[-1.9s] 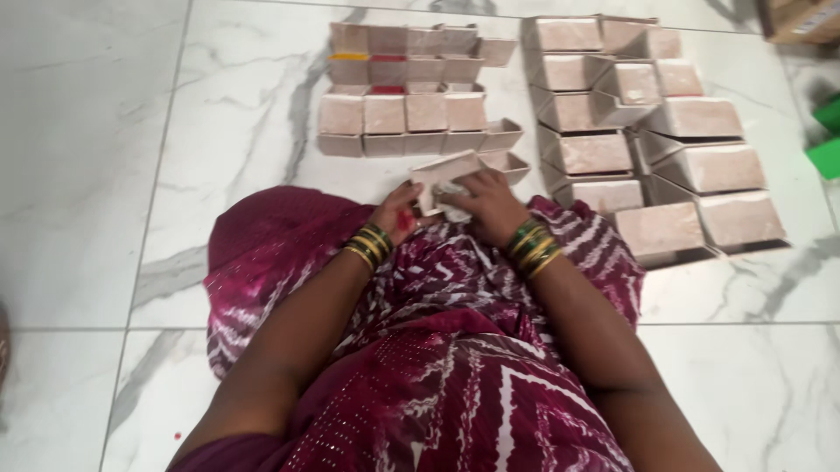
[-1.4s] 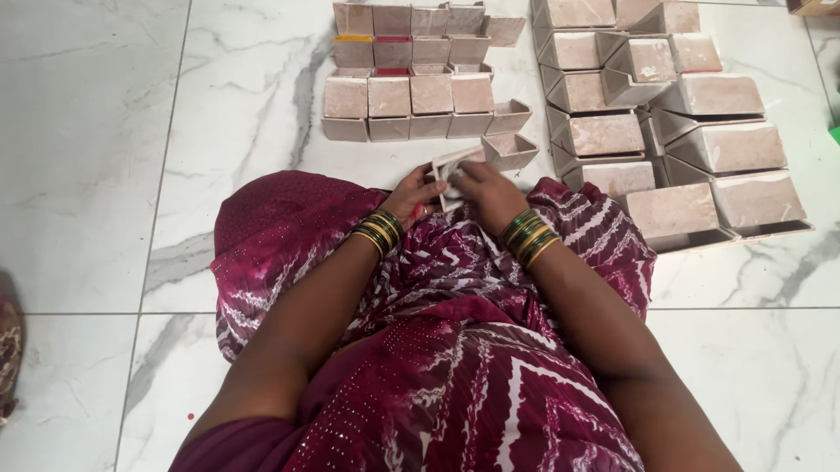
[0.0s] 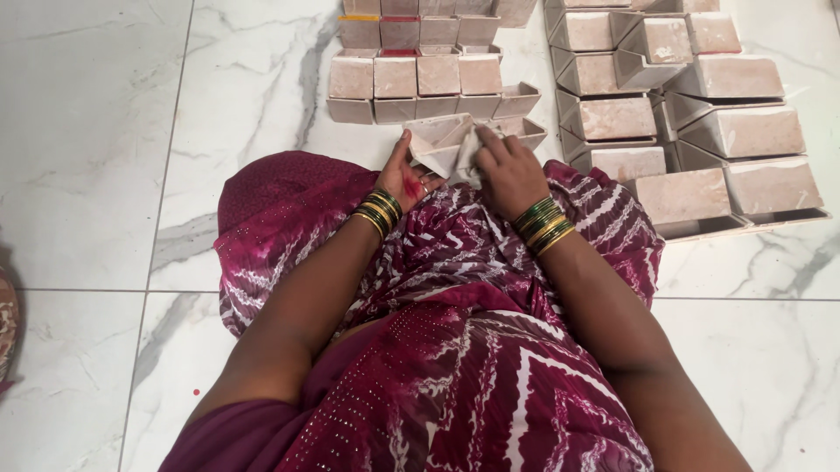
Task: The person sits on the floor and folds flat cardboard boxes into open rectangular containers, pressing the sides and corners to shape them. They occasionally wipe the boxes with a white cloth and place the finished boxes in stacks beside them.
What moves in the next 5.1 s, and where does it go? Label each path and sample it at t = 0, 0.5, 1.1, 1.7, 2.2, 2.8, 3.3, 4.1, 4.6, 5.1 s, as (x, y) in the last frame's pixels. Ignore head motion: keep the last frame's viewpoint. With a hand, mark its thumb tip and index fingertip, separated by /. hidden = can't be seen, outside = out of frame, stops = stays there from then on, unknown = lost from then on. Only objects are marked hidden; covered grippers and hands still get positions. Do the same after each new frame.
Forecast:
white wiping cloth: (470, 155) (467, 181) (575, 152) (580, 142) (571, 143) (540, 163) (534, 159) (557, 136) (639, 87) (629, 93)
small beige open box: (437, 142) (438, 150) (434, 145) (460, 141) (472, 138) stops
left hand: (406, 129)/(427, 134) (409, 142)/(441, 144) (435, 131)/(411, 140) (461, 129)/(442, 127) (472, 141)/(457, 130) (476, 141)/(465, 122) (475, 141)/(463, 121) (455, 132)/(444, 130) (446, 140)/(441, 136) (449, 151)/(444, 148)
right hand: (489, 172)/(487, 160) (475, 191)/(474, 168) (607, 107)/(599, 112) (606, 100)/(600, 101) (582, 98)/(580, 124) (527, 157)/(527, 135) (524, 147)/(525, 137) (538, 138)/(552, 128) (618, 80)/(676, 53) (618, 67)/(667, 55)

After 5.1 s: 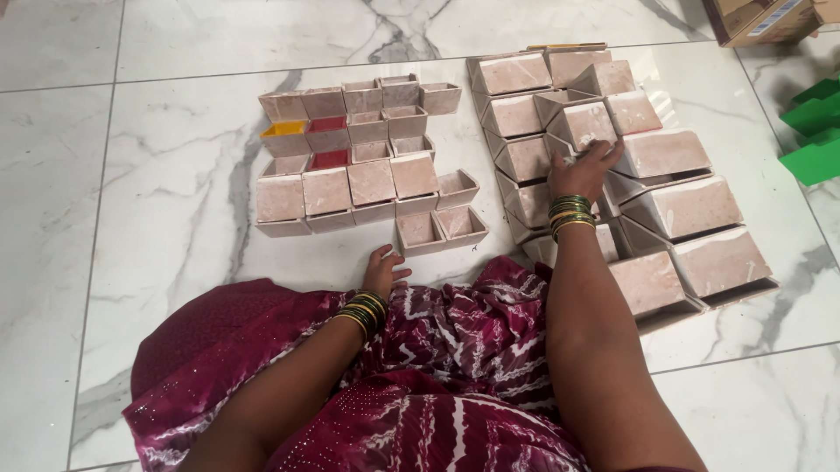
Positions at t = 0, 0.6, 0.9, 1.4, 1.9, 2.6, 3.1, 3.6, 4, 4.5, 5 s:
white wiping cloth: (565, 172) (557, 180) (553, 184) hidden hidden (587, 158) (412, 222) (462, 206) (448, 217) (465, 228) (443, 253)
small beige box with white smudges: (587, 127) (585, 129) (584, 132) (606, 134) (590, 187) (610, 161) (412, 254) (397, 269) (400, 279) (359, 245) (370, 246)
small beige box with white sides: (560, 147) (558, 149) (558, 151) (575, 155) (566, 211) (576, 208) stops
left hand: (397, 247)/(392, 239) (399, 250)/(396, 242) (400, 252)/(398, 244) (397, 247)/(395, 238) (393, 241)/(388, 228) (406, 307)/(407, 295) (355, 247)/(374, 236) (378, 253)/(381, 234) (414, 298)/(393, 244) (329, 241)/(373, 236) (340, 245)/(369, 241)
right hand: (551, 148)/(596, 135) (557, 145)/(597, 140) (551, 146)/(599, 142) (572, 149)/(621, 147) (593, 187)/(622, 190) (567, 180)/(614, 147) (417, 278)/(399, 233) (447, 229)/(450, 205) (436, 250)/(433, 230) (455, 241)/(456, 217) (434, 268)/(434, 263)

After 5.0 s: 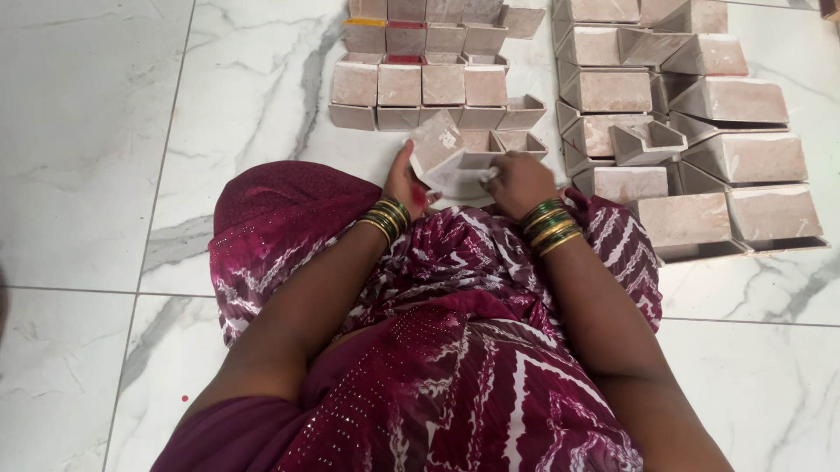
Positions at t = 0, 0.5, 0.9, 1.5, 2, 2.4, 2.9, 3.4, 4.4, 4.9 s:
white wiping cloth: (491, 181) (489, 204) (499, 180) stops
small beige box with white smudges: (436, 146) (427, 135) (438, 146) (487, 131) (486, 135) (484, 136) (475, 132) (488, 149) (496, 139) (491, 135)
left hand: (408, 140)/(429, 149) (417, 137)/(400, 144) (423, 140)/(428, 147) (476, 133)/(476, 132) (473, 142)/(469, 132) (470, 149)/(458, 131) (453, 140)/(452, 119) (460, 150)/(472, 137) (487, 159)/(465, 106) (484, 154)/(466, 111)
right hand: (492, 176)/(491, 173) (481, 208)/(497, 205) (500, 191)/(500, 145) (506, 143)/(505, 123) (504, 141)/(501, 132) (501, 147)/(503, 130) (508, 152)/(507, 128) (504, 146)/(497, 120) (511, 158)/(521, 127) (511, 156)/(514, 126)

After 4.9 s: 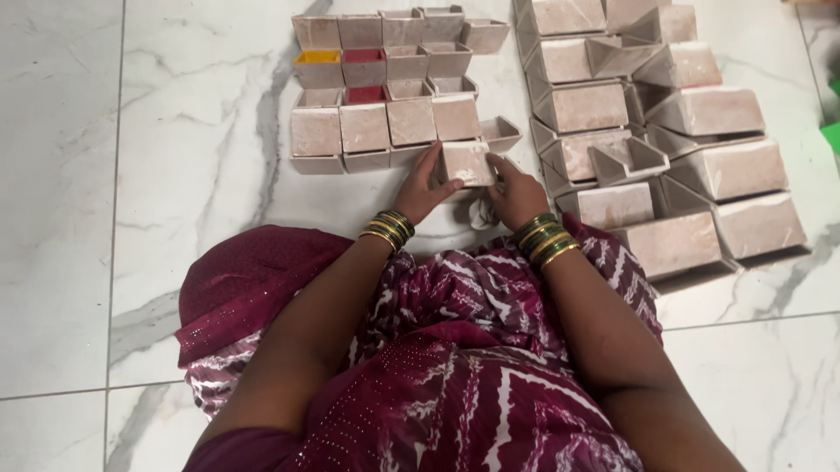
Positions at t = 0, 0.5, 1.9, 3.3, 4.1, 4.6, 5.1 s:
left hand: (461, 184)/(437, 139) (454, 199)/(433, 142) (454, 196)/(438, 153) (452, 206)/(433, 162) (450, 186)/(435, 153) (454, 197)/(435, 163) (454, 205)/(436, 172)
right hand: (490, 185)/(490, 153) (480, 202)/(482, 154) (484, 187)/(480, 157) (488, 196)/(485, 167) (478, 199)/(486, 164) stops

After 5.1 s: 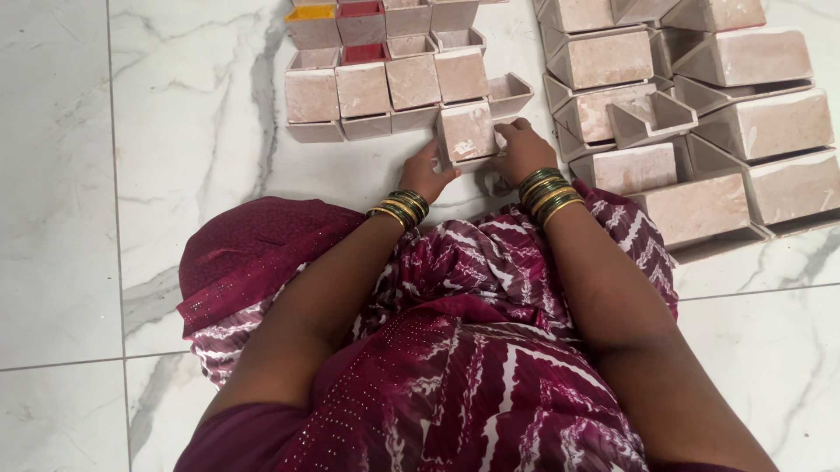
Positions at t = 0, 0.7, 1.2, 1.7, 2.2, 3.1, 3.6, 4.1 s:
white wiping cloth: (492, 182) (492, 182) (492, 182) (492, 182) (508, 168) (585, 133) (499, 193) (468, 210)
small beige box with white sides: (651, 117) (651, 117) (651, 117) (651, 117) (651, 117) (605, 104) (440, 164) (456, 176)
left hand: (461, 171)/(443, 136) (456, 169)/(438, 131) (461, 168)/(431, 112) (464, 162)/(437, 121) (456, 168)/(436, 142) (441, 153)/(428, 129) (436, 176)/(426, 140) (460, 193)/(449, 147)
right hand: (489, 164)/(496, 126) (489, 164)/(494, 131) (492, 161)/(496, 115) (490, 162)/(494, 114) (508, 142)/(511, 127) (601, 105)/(603, 91) (510, 135)/(505, 116) (465, 195)/(464, 188)

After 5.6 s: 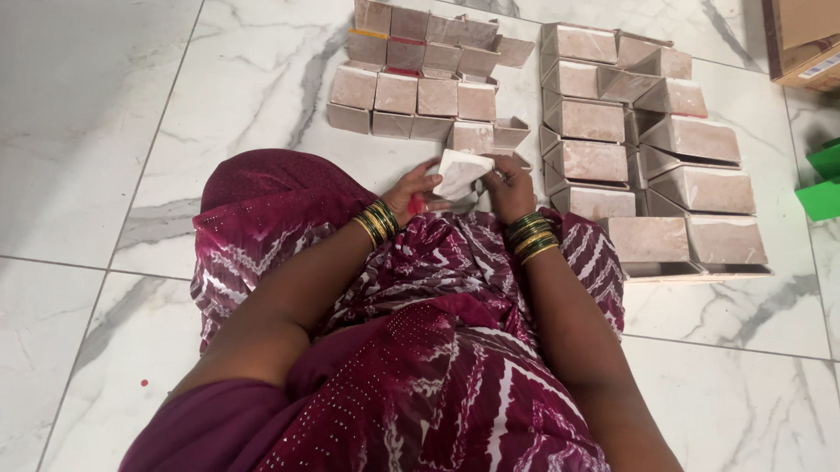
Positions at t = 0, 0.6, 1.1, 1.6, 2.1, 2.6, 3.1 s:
small beige box with white sides: (461, 173) (454, 173) (431, 186) (442, 188) (453, 189) (459, 170) (449, 180)
left hand: (441, 177)/(443, 158) (440, 173)/(430, 148) (431, 162)/(429, 159) (452, 200)/(450, 193) (463, 222)/(461, 209) (440, 170)/(445, 161) (455, 207)/(437, 154)
right hand: (482, 171)/(479, 160) (468, 189)/(475, 164) (491, 167)/(501, 188) (472, 180)/(478, 182) (470, 191)/(480, 186) (482, 169)/(481, 167) (480, 186)/(483, 159)

